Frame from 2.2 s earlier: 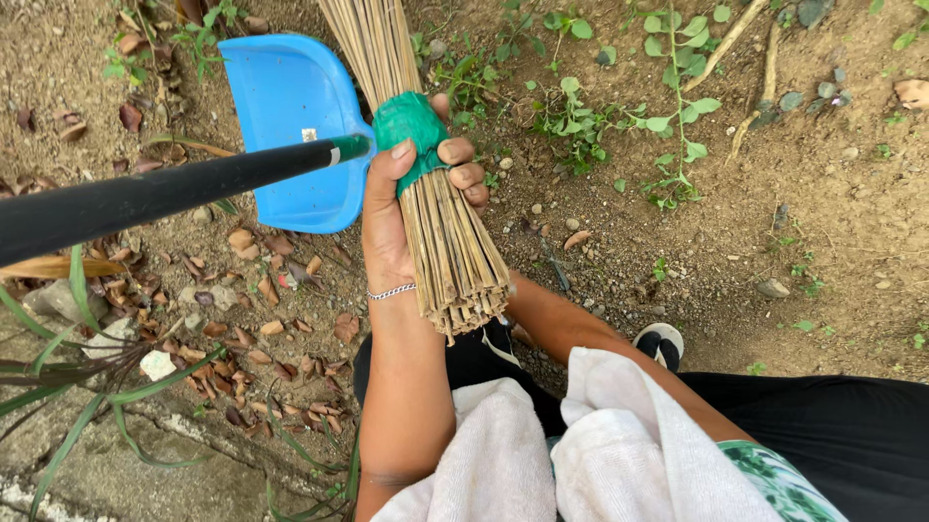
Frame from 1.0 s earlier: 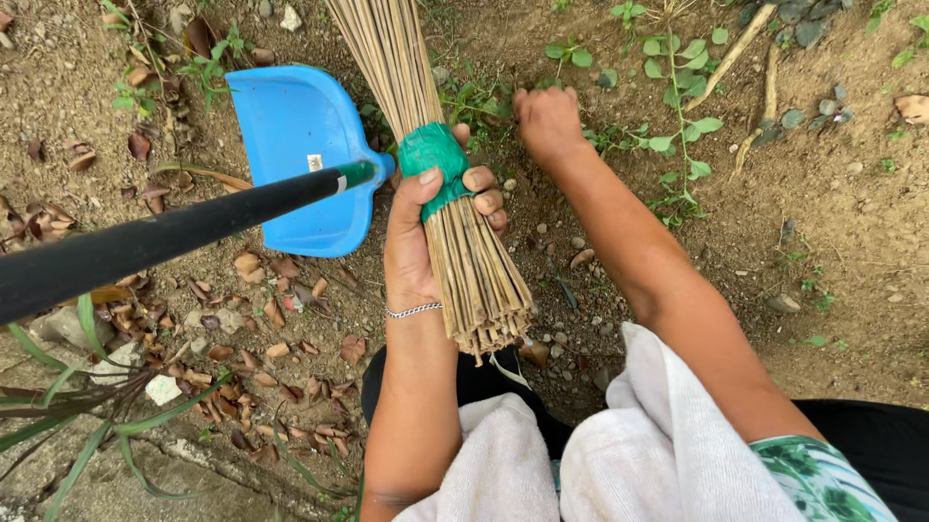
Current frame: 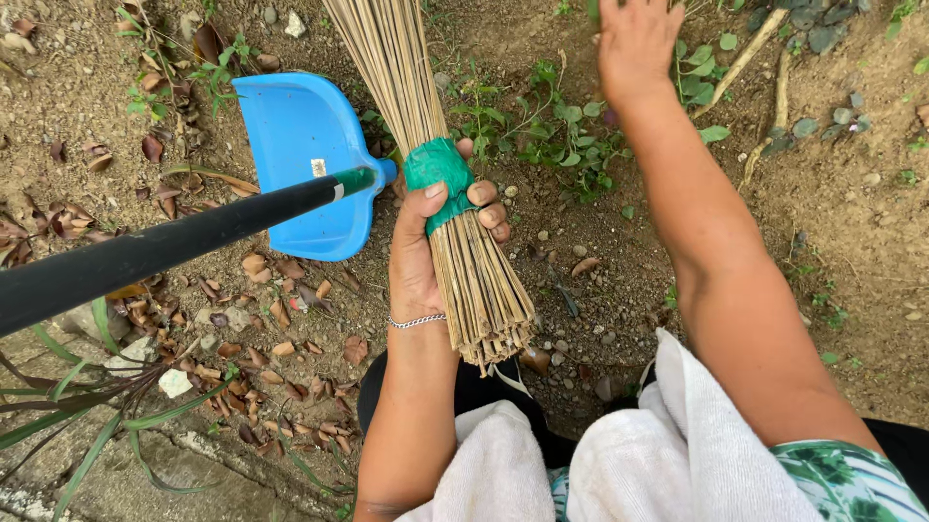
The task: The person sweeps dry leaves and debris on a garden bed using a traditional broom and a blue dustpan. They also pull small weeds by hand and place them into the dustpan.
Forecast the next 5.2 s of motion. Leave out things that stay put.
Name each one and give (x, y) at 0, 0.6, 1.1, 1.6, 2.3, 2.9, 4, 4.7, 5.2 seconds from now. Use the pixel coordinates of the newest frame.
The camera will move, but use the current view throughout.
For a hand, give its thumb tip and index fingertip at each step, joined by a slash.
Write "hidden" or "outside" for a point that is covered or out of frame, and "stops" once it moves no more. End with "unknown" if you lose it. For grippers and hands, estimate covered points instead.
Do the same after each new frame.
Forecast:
stick broom with green binding: (436, 174) (450, 168) (470, 166) (476, 172) (471, 182) (476, 209) (499, 203) (558, 199) (566, 214)
long weed sprig with round leaves: (697, 87) (676, 107) (665, 167) (729, 173) (729, 173) (729, 173) hidden hidden hidden
left hand: (435, 191)/(464, 146) (454, 185)/(480, 140) (476, 179)/(496, 137) (478, 189)/(499, 148) (476, 199)/(495, 157) (484, 226)/(501, 184) (534, 224)/(523, 185) (217, 324)/(31, 403) (185, 236)/(39, 278)
right hand: (626, 33)/(607, 14) (667, 30)/(680, 40) (614, 89)/(617, 97) unknown

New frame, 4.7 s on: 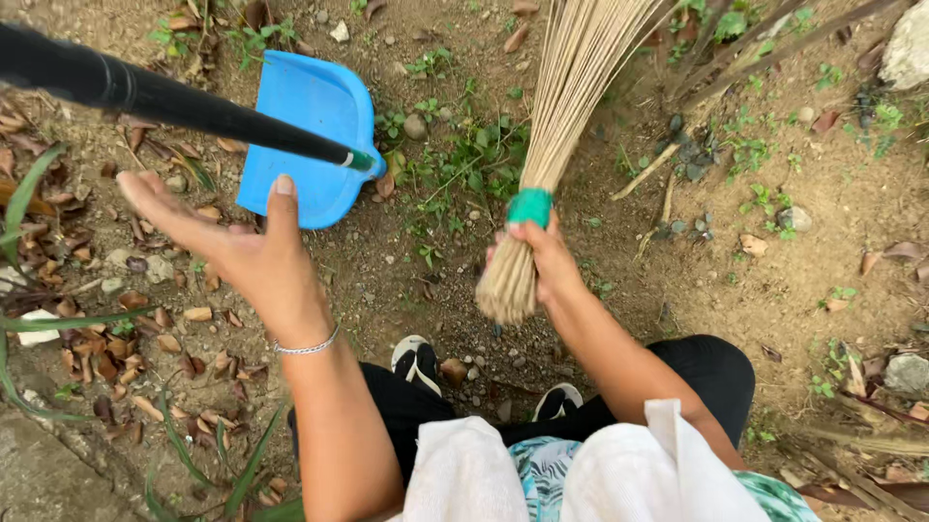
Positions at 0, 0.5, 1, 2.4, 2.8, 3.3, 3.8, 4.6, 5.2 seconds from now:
stick broom with green binding: (533, 203) (538, 211) (544, 119) (470, 507) hidden hidden hidden hidden hidden
blue long-handled dustpan: (309, 138) (317, 141) (320, 144) (241, 360) (243, 395) (296, 360) (320, 374) (283, 427) (227, 415)
left hand: (288, 188)/(129, 185) (284, 121)/(161, 105) (254, 125)/(204, 111) outside outside outside unknown
right hand: (519, 228)/(532, 202) (529, 236)/(536, 210) (529, 135)/(536, 134) outside unknown

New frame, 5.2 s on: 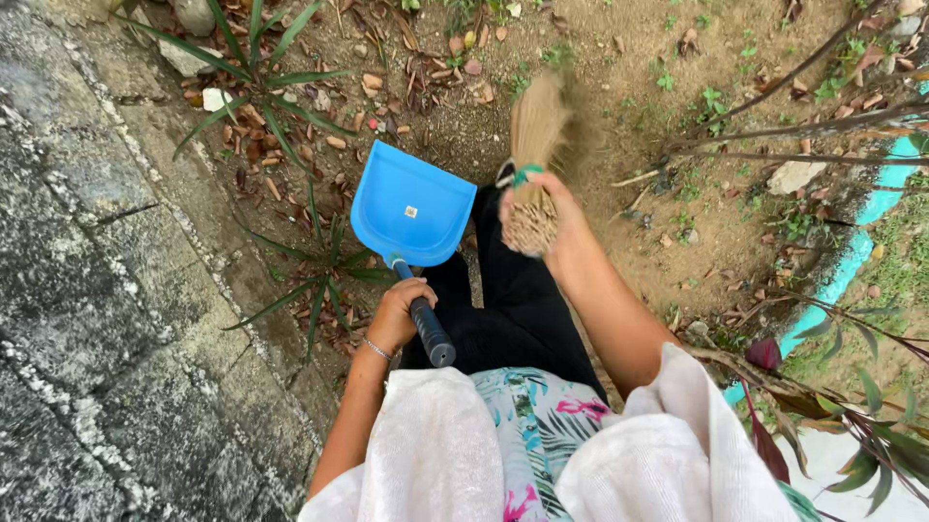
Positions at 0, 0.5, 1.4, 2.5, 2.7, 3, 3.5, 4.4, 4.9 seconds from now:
stick broom with green binding: (528, 174) (636, 192) outside (579, 200) (483, 208) (491, 255) (458, 268) (457, 196) (539, 172)
blue long-handled dustpan: (412, 207) (430, 171) (470, 83) (455, 229) (453, 278) (446, 321) (439, 351) (441, 348) (443, 307)
left hand: (427, 308)/(428, 301) (446, 274)/(447, 266) (507, 214)/(509, 205) (542, 329)/(533, 323) (543, 359)/(532, 355) (538, 383)/(528, 382) (539, 399)/(527, 398) (533, 401)/(525, 399) (528, 373)/(522, 371)
right hand: (543, 178)/(528, 186) (634, 193)/(615, 204) outside (589, 199)/(574, 215) (494, 210)/(495, 218) (498, 271)/(499, 272) (467, 281)/(472, 286) (459, 194)/(456, 210) (549, 162)/(540, 184)

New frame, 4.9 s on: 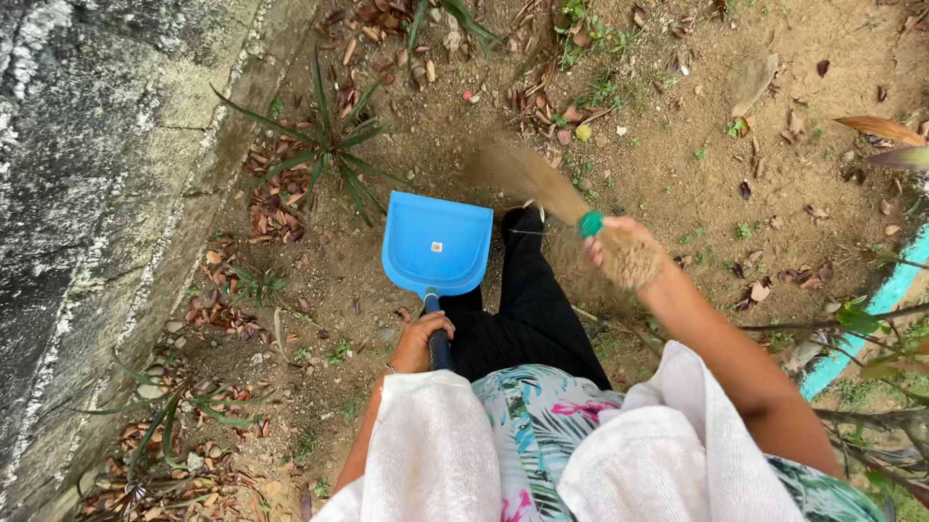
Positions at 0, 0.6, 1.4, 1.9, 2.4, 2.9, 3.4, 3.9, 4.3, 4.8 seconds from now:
stick broom with green binding: (589, 223) (697, 171) (742, 146) (780, 99) (758, 110) (802, 151) (752, 65) (719, 62) (808, 199) (875, 34)
blue long-handled dustpan: (437, 244) (494, 184) (530, 158) (564, 140) (574, 135) (611, 112) (635, 7) outside outside outside
left hand: (446, 345)/(446, 338) (508, 284)/(511, 274) (548, 266)/(555, 252) (573, 252)/(577, 238) (579, 251)/(589, 238) (599, 220)/(608, 205) (582, 122)/(595, 109) (555, 54)/(573, 33) (586, 37)/(603, 18) outside
right hand: (604, 223)/(580, 231) (716, 166)/(691, 179) (763, 150)/(738, 170) (800, 106)/(773, 120) (767, 117)/(747, 125) (814, 165)/(777, 166) (768, 86)/(727, 96) (726, 81)/(693, 87) (814, 200)/(783, 197) (895, 51)/(853, 57)

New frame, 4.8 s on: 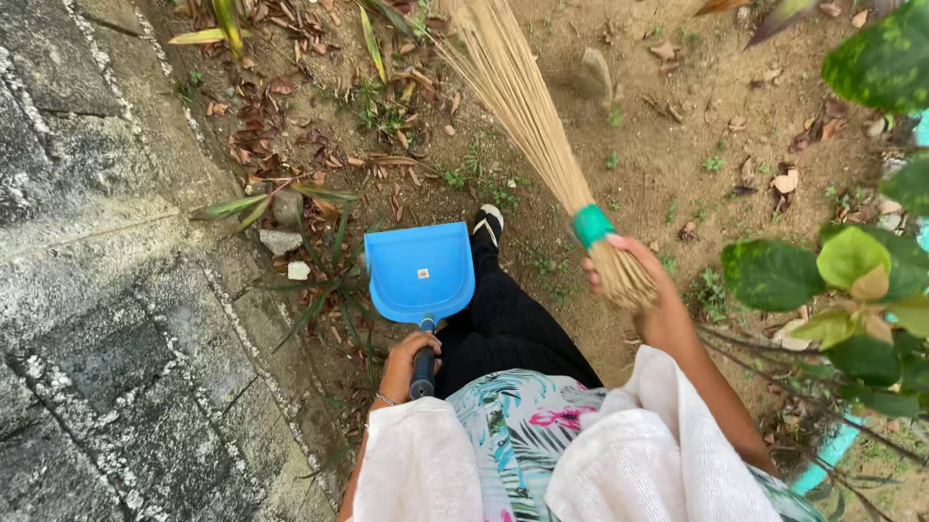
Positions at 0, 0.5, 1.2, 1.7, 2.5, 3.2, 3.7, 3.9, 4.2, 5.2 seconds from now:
stick broom with green binding: (591, 223) (508, 120) (436, 159) (460, 199) (385, 169) (331, 188) (439, 118) (530, 79) (382, 36) outside
blue long-handled dustpan: (421, 271) (418, 198) (361, 186) (320, 202) (305, 212) (279, 238) (273, 221) (291, 193) (298, 124) outside
left hand: (439, 360)/(436, 347) (442, 314)/(439, 301) (372, 301)/(369, 286) (342, 303)/(336, 287) (335, 312)/(329, 299) (319, 326)/(312, 313) (312, 303)/(307, 291) (314, 289)/(313, 279) (327, 229)/(323, 214) (418, 1)/outside
right hand: (614, 235)/(594, 243) (505, 120)/(502, 130) (422, 162)/(417, 185) (453, 205)/(444, 221) (369, 165)/(362, 178) (326, 174)/(319, 189) (466, 117)/(448, 148) (537, 78)/(527, 84) (371, 33)/(368, 54) outside

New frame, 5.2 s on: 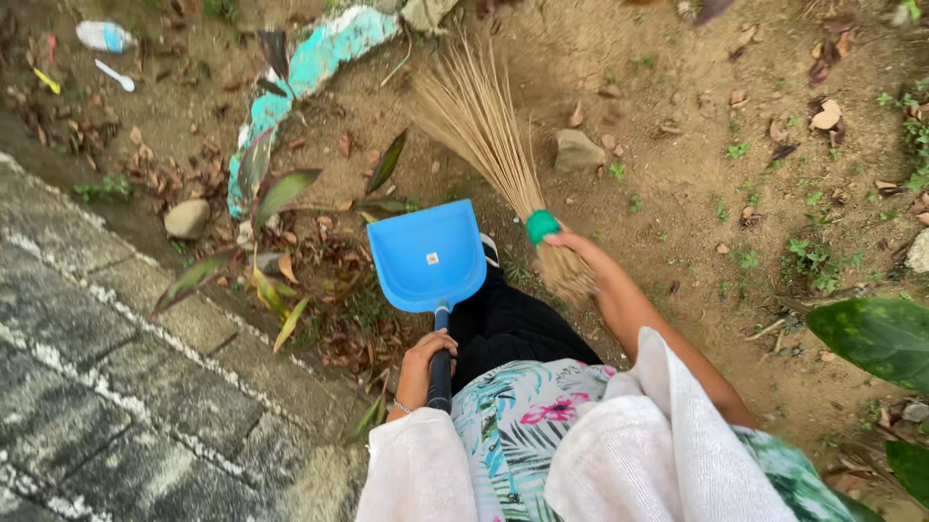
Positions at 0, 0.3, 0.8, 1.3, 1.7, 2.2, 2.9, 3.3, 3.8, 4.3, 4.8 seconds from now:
stick broom with green binding: (540, 225) (685, 246) (520, 185) (509, 124) (588, 128) (620, 155) (699, 96) (667, 80) (638, 42) (619, 71) (655, 116)
blue long-handled dustpan: (428, 257) (448, 199) (433, 170) (385, 125) (387, 147) (406, 110) (470, 67) (479, 59) (498, 47) (503, 67) (469, 95)
left hand: (453, 358)/(451, 347) (452, 318)/(454, 307) (415, 267)/(417, 255) (370, 236)/(372, 221) (370, 236)/(374, 221) (392, 213)/(396, 197) (439, 172)/(449, 154) (456, 160)/(466, 140) (471, 152)/(482, 132) (475, 170)/(482, 155) (433, 197)/(438, 184)
right hand: (555, 237)/(548, 224) (680, 260)/(681, 234) (524, 196)/(525, 174) (494, 139)/(517, 109) (576, 148)/(595, 114) (610, 184)/(622, 130) (683, 127)/(705, 80) (671, 108)/(675, 67) (643, 66)/(655, 27) (619, 99)/(632, 64) (630, 146)/(664, 111)

